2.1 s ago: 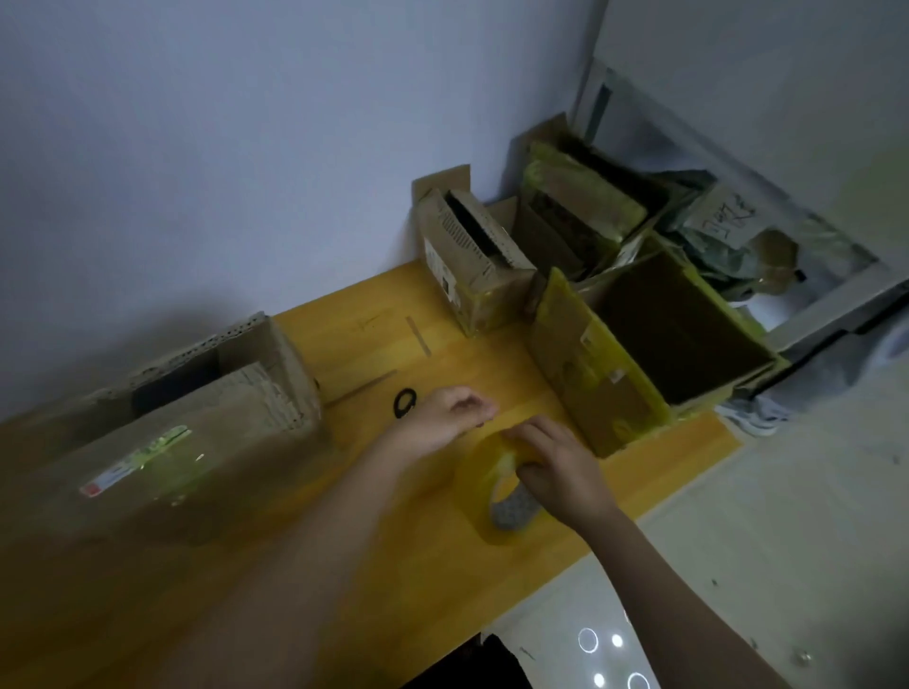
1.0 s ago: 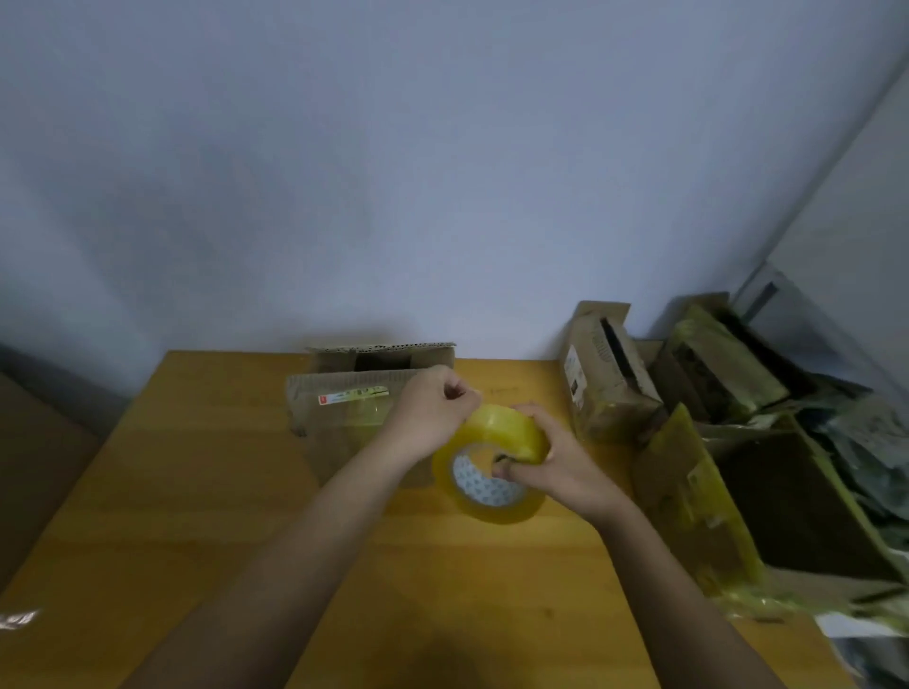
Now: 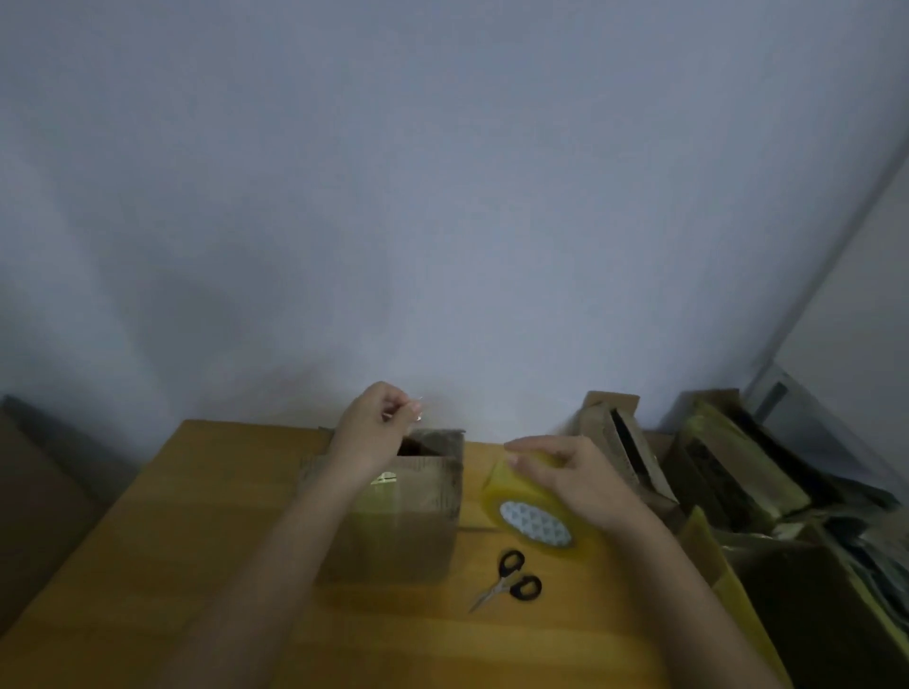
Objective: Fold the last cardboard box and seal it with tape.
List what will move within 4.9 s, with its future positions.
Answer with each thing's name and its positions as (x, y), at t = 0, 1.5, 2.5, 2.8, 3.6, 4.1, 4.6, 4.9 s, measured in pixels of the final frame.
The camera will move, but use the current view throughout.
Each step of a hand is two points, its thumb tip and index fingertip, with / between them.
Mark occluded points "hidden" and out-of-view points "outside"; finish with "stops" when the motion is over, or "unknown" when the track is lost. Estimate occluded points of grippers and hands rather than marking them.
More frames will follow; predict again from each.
yellow packing tape roll: (534, 503) (415, 433) (416, 442) (406, 439) (403, 441) (405, 443) (392, 434) (396, 434)
cardboard box with narrow stickers: (391, 504) (375, 487) (374, 489) (374, 489) (374, 489) (374, 489) (375, 486) (369, 482)
left hand: (417, 397)/(412, 408) (337, 476)/(316, 441) (298, 436)/(297, 453) (288, 445)/(292, 461) (290, 453)/(288, 468) (311, 462)/(313, 475) (303, 449)/(345, 459) (351, 471)/(341, 405)
right hand: (508, 457)/(500, 442) (358, 409)/(366, 409) (349, 422)/(381, 417) (364, 404)/(389, 421) (360, 405)/(390, 414) (360, 404)/(385, 417) stops

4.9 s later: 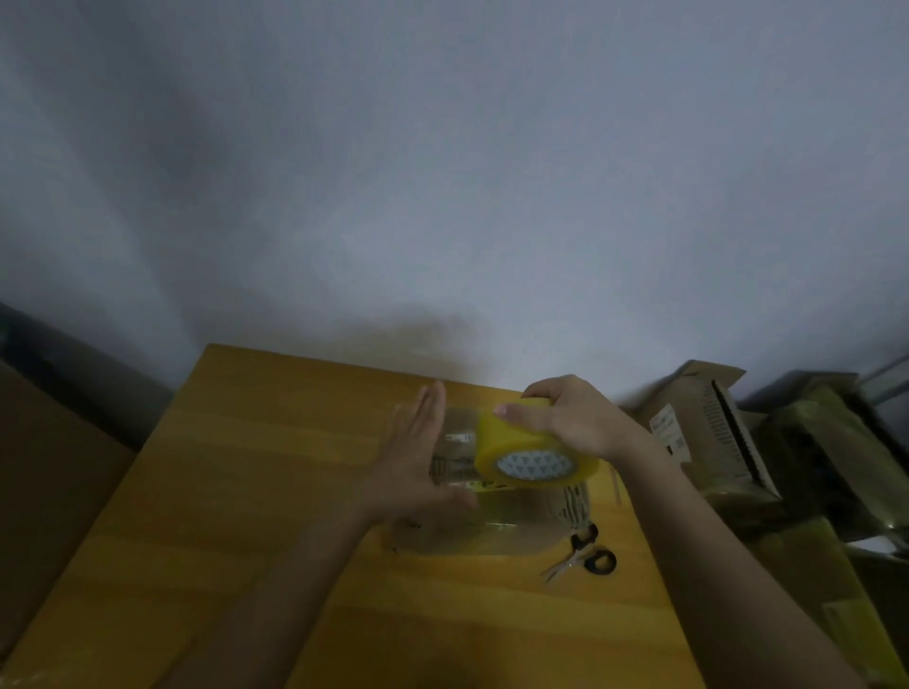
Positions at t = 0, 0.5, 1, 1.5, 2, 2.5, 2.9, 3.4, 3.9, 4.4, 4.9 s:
yellow packing tape roll: (534, 446) (548, 448) (601, 457) (594, 447) (655, 456) (661, 473) (638, 473) (627, 483) (621, 491) (579, 521) (567, 507)
cardboard box with narrow stickers: (486, 490) (490, 493) (506, 494) (501, 490) (511, 486) (509, 486) (509, 482) (505, 479) (509, 483) (536, 394) (495, 402)
left hand: (487, 497)/(444, 387) (482, 524)/(459, 402) (506, 534)/(490, 397) (501, 534)/(489, 401) (520, 531)/(488, 397) (517, 535)/(486, 401) (511, 532)/(485, 403) (551, 443)/(524, 398) (553, 538)/(511, 428) (504, 415)/(546, 382) (506, 422)/(418, 366)
right hand: (495, 400)/(509, 411) (535, 397)/(547, 427) (545, 413)/(598, 431) (591, 406)/(589, 425) (607, 399)/(655, 426) (602, 440)/(665, 445) (587, 439)/(642, 452) (579, 446)/(628, 463) (581, 453)/(616, 478) (574, 481)/(572, 456) (561, 462)/(589, 411)

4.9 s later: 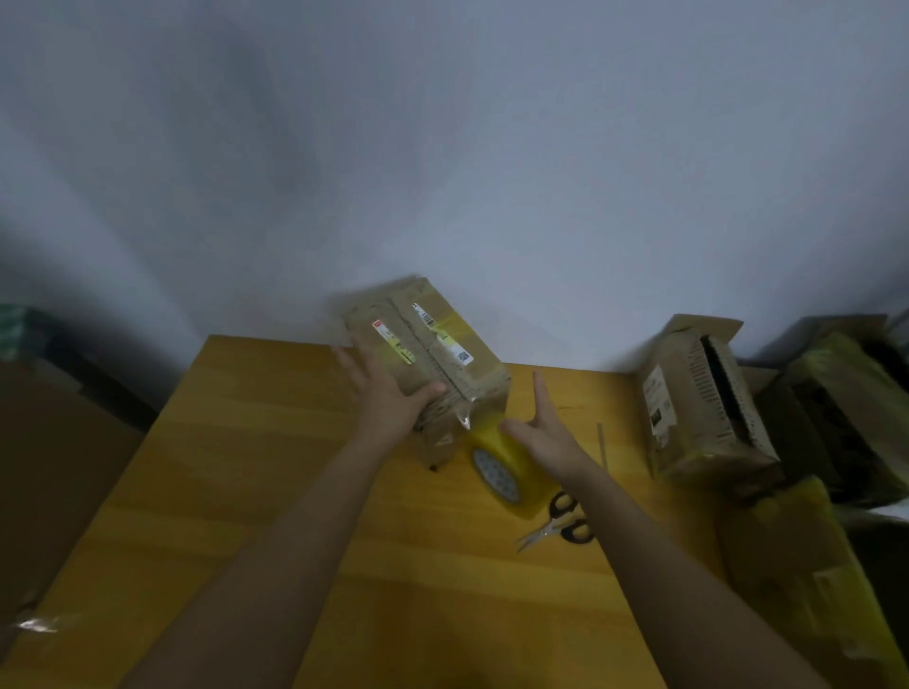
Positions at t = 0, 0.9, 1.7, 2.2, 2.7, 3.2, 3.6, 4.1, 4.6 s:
yellow packing tape roll: (508, 467) (476, 514) (467, 539) (447, 556) stops
cardboard box with narrow stickers: (428, 364) (480, 374) (475, 384) stops
black-handled scissors: (558, 523) (558, 523) (558, 523) (547, 526) (545, 526) (564, 520) (523, 481) stops
left hand: (442, 384)/(353, 334) (460, 368)/(446, 368) (456, 487)/(446, 512) (465, 506)/(471, 492) (455, 505)/(463, 495) (461, 503)/(464, 491) (453, 504)/(456, 492) (458, 506)/(461, 497) (454, 508)/(461, 499)
right hand: (497, 421)/(537, 370) (475, 466)/(499, 452) (484, 507)/(492, 475) (560, 516)/(547, 505) (560, 523)/(561, 510) (553, 547)/(570, 522) (509, 496)/(531, 480) (498, 500)/(522, 493) (509, 506)/(534, 492)

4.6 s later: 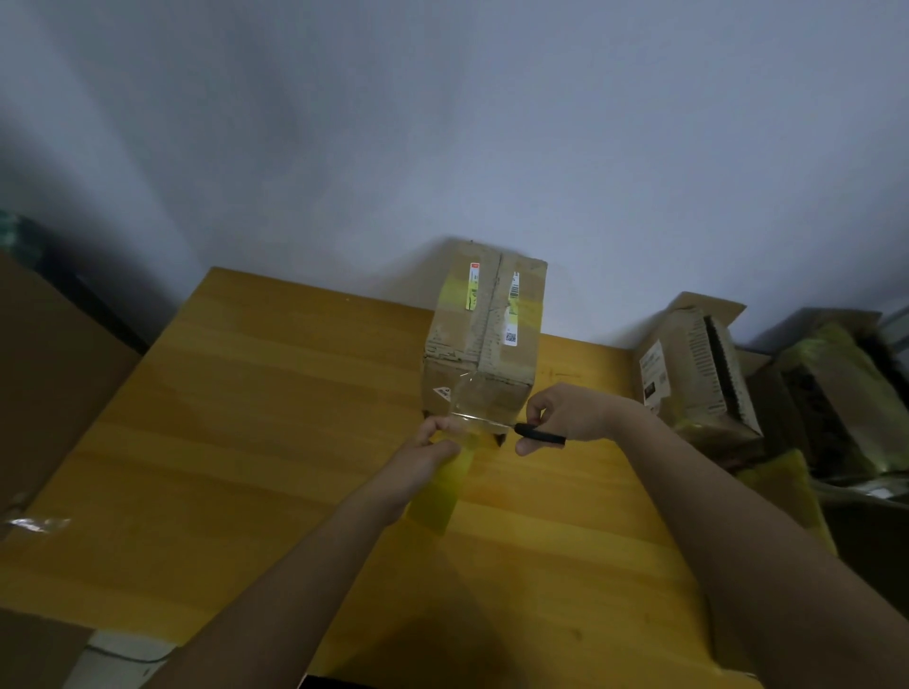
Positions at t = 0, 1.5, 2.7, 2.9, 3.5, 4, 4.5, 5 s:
yellow packing tape roll: (440, 486) (481, 533) (467, 528) stops
cardboard box with narrow stickers: (484, 335) (484, 335) (484, 335) (484, 335) (484, 330) (444, 353) stops
black-handled scissors: (518, 429) (522, 474) stops
left hand: (456, 445)/(464, 436) (524, 510)/(527, 484) (504, 549)/(503, 496) (496, 479)/(500, 458) (454, 279)/(441, 262) (416, 283)/(403, 266) (408, 298)/(388, 270) (403, 296)/(387, 269)
right hand: (510, 447)/(535, 437) (515, 487)/(517, 489) (524, 547)/(553, 551) (551, 487)/(561, 502) (515, 303)/(538, 299) (456, 306)/(446, 274) (556, 320)/(553, 301) (462, 342)/(479, 308)

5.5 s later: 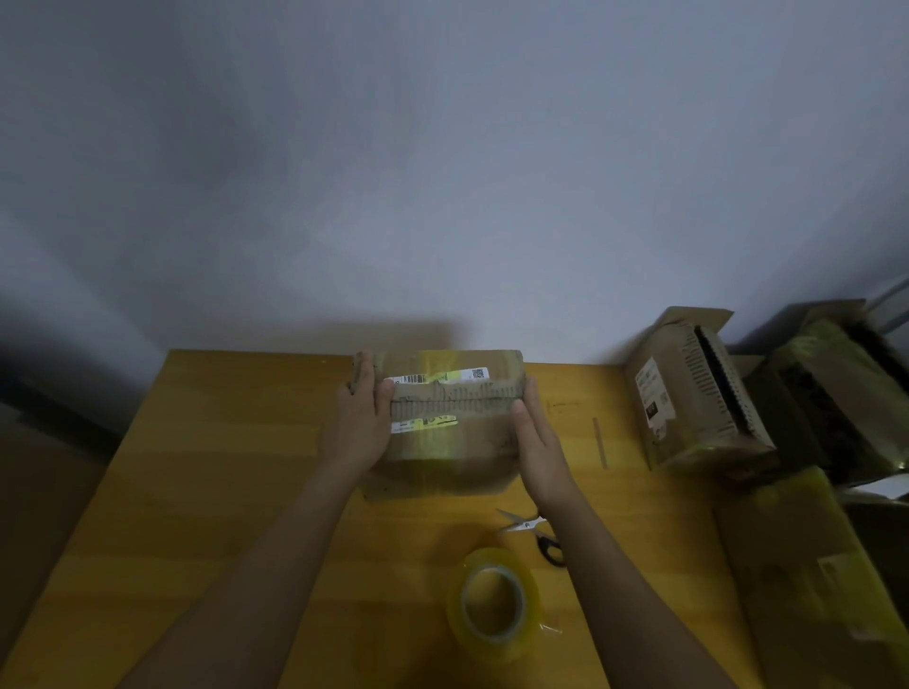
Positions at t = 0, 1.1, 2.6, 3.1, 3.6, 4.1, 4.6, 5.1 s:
yellow packing tape roll: (493, 602) (493, 602) (498, 604) (517, 605) (501, 586) (491, 578) (490, 564) (526, 491)
cardboard box with narrow stickers: (440, 422) (445, 422) (462, 407) stops
left hand: (386, 376)/(365, 346) (387, 376)/(358, 382) (519, 620)/(520, 613) (519, 649)/(522, 605) (493, 622)/(496, 611) (508, 557)/(494, 520) (538, 464)/(524, 465) (552, 378)/(549, 393)
right hand: (516, 400)/(530, 375) (518, 401)/(529, 383) (573, 624)/(551, 615) (580, 589)/(574, 590) (556, 522)/(555, 520) (506, 530)/(502, 535) (578, 471)/(587, 408) (541, 447)/(552, 374)

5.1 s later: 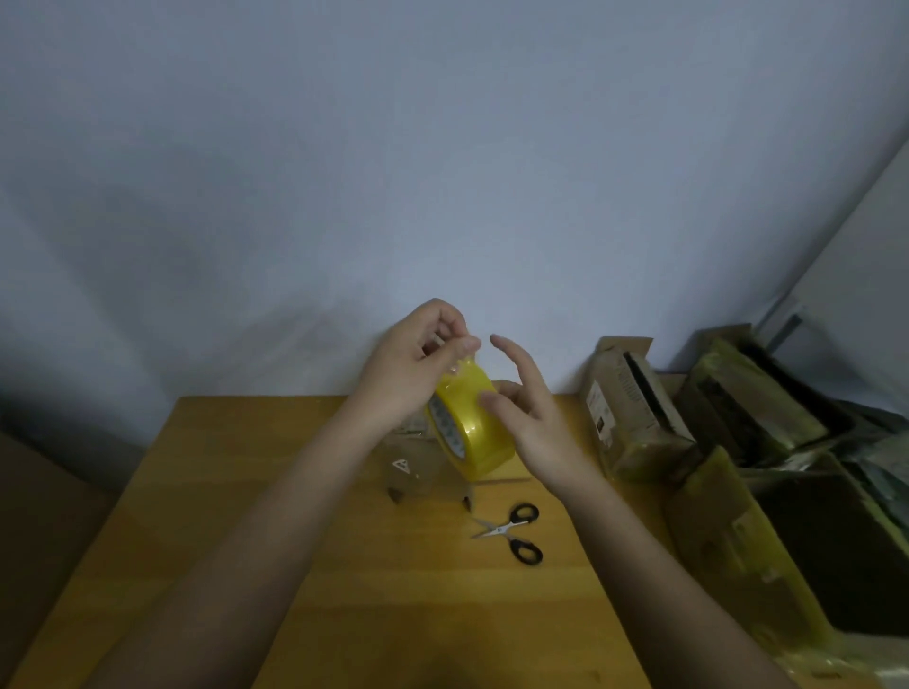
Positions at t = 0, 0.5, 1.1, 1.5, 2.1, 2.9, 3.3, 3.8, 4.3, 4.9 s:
yellow packing tape roll: (469, 423) (451, 410) (436, 404) (431, 406) (439, 403) (517, 436) (520, 462) (516, 443) (498, 436) (527, 457)
left hand: (474, 336)/(468, 337) (458, 331)/(462, 320) (435, 309)/(439, 316) (438, 309)/(439, 320) (462, 308)/(446, 289) (432, 349)/(437, 358) (370, 406)/(374, 412) (361, 415)/(364, 419) (346, 404)/(349, 414) (346, 387)/(349, 396)
right hand: (475, 389)/(481, 345) (472, 335)/(464, 338) (459, 328)/(454, 315) (451, 317)/(459, 306) (466, 310)/(461, 313) (492, 411)/(520, 407) (489, 430)/(507, 424) (479, 413)/(517, 417) (481, 424)/(511, 441) (494, 440)/(535, 431)

